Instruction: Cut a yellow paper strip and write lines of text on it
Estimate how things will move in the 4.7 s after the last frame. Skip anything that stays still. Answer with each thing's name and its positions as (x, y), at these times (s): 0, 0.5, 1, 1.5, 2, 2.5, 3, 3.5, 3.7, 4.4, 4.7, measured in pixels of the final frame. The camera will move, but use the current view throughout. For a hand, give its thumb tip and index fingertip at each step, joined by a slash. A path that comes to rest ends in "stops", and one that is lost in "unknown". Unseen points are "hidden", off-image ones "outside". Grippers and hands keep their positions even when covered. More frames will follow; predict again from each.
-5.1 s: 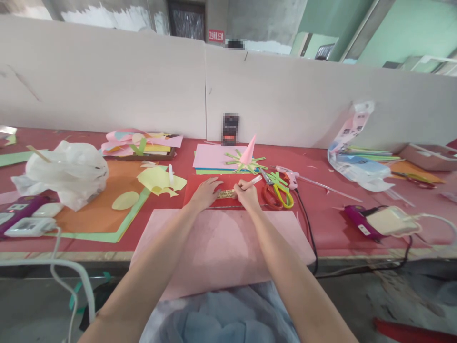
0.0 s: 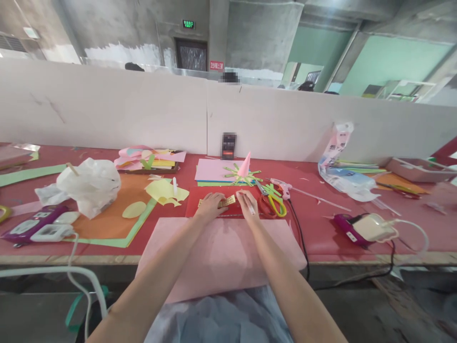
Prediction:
yellow paper strip: (226, 202) (226, 204) (225, 193) (225, 191) (226, 190) (226, 192) (228, 189) (227, 190) (226, 189) (219, 197) (220, 196)
left hand: (227, 207)/(226, 200) (225, 207)/(225, 199) (204, 186)/(209, 186) (210, 191)/(210, 191) (214, 194)/(215, 185) (230, 207)/(233, 199) (226, 202)/(227, 189) (231, 210)/(233, 189) (231, 207)/(231, 187) (203, 188)/(203, 185) (202, 188)/(201, 186)
right hand: (240, 194)/(238, 194) (234, 201)/(236, 194) (242, 196)/(245, 190) (245, 194)/(248, 190) (243, 194)/(247, 191) (242, 194)/(245, 191) (244, 192)/(246, 190) (236, 197)/(238, 192) (236, 197)/(239, 194) (233, 200)/(236, 195) (231, 202)/(234, 196)

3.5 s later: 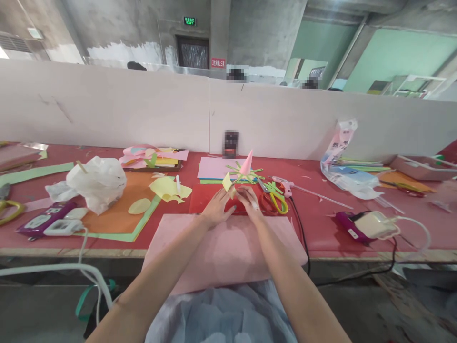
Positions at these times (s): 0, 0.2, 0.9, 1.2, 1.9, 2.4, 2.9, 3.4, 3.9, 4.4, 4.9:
yellow paper strip: (229, 187) (229, 186) (222, 194) (223, 193) (233, 189) (232, 189) (232, 189) (232, 189) (225, 182) (228, 186) (232, 188)
left hand: (234, 207)/(236, 186) (233, 203)/(233, 185) (206, 185)/(206, 182) (204, 185)/(204, 183) (216, 191)/(216, 187) (214, 191)/(215, 188) (218, 191)/(216, 187) (218, 191)/(217, 188) (213, 187)/(212, 184) (218, 191)/(220, 188) (220, 193)/(221, 189)
right hand: (239, 194)/(241, 190) (239, 194)/(242, 191) (235, 197)/(238, 193) (233, 199)/(236, 193) (248, 190)/(253, 187) (249, 190)/(254, 186) (249, 190)/(254, 187) (249, 190)/(253, 186) (249, 188)/(253, 186) (248, 189)/(251, 188) (245, 191)/(251, 187)

